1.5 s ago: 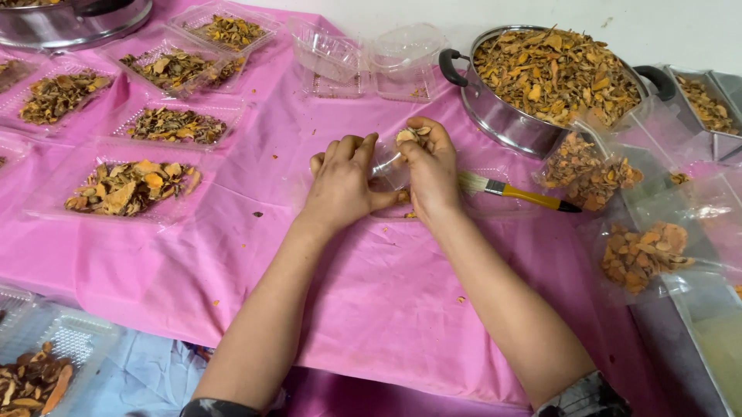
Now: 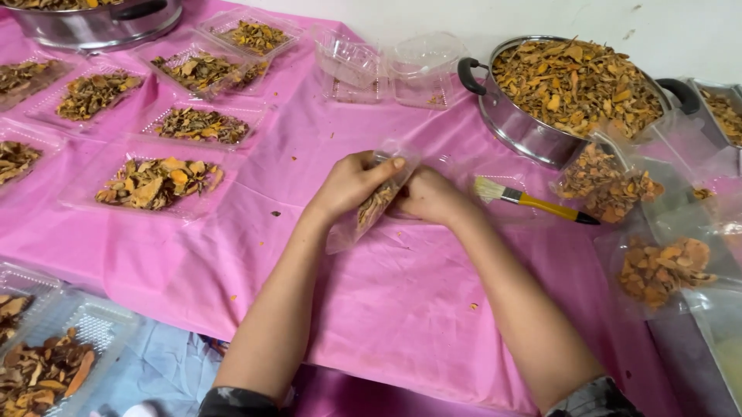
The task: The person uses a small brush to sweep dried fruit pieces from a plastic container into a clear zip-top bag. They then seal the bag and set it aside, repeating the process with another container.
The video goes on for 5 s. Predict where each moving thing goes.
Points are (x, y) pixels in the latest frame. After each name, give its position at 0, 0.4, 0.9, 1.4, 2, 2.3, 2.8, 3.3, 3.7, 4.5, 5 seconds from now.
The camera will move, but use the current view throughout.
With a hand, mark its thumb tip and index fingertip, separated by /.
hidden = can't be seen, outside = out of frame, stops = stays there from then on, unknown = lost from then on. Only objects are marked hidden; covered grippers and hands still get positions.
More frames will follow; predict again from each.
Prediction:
clear zip-top bag: (373, 202) (376, 203) (371, 203) (374, 204) (379, 205) (397, 185) (382, 201) (384, 206) (382, 206) (392, 191) (383, 200)
handful of dried fruit pieces: (378, 203) (377, 209) (375, 205) (377, 206) (380, 207) (392, 179) (380, 214) (383, 217) (381, 216) (388, 209) (377, 215)
left hand: (410, 165)/(398, 171) (413, 170)/(398, 175) (409, 164)/(392, 176) (411, 163)/(390, 168) (413, 174)/(398, 168) (423, 203)/(399, 139) (416, 189)/(397, 156) (423, 187)/(402, 181) (422, 183)/(396, 178) (422, 196)/(403, 143) (421, 190)/(406, 166)
right hand: (389, 210)/(391, 198) (416, 217)/(431, 203) (432, 224)/(424, 206) (409, 203)/(426, 189) (436, 221)/(431, 216) (452, 157)/(452, 136) (441, 178)/(432, 161) (424, 215)/(444, 204) (437, 223)/(437, 204) (443, 158)/(432, 141) (439, 221)/(439, 207)

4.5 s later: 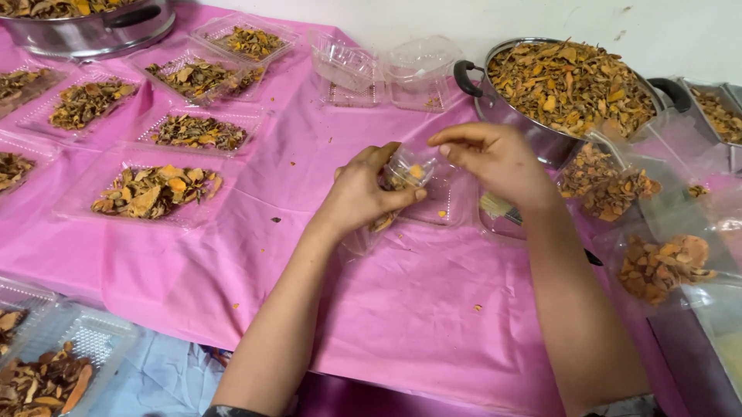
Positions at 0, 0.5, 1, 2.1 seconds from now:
clear zip-top bag: (390, 195) (380, 204) (382, 207) (377, 203)
clear plastic clamshell container: (466, 205) (466, 205) (472, 209) (483, 214)
handful of dried fruit pieces: (386, 213) (375, 219) (374, 223) (380, 205)
left hand: (420, 199)/(399, 146) (418, 193)/(402, 169) (420, 197)/(404, 173) (407, 175)/(400, 176)
right hand: (440, 160)/(429, 144) (436, 224)/(436, 210) (450, 215)/(444, 219) (399, 218)/(392, 212)

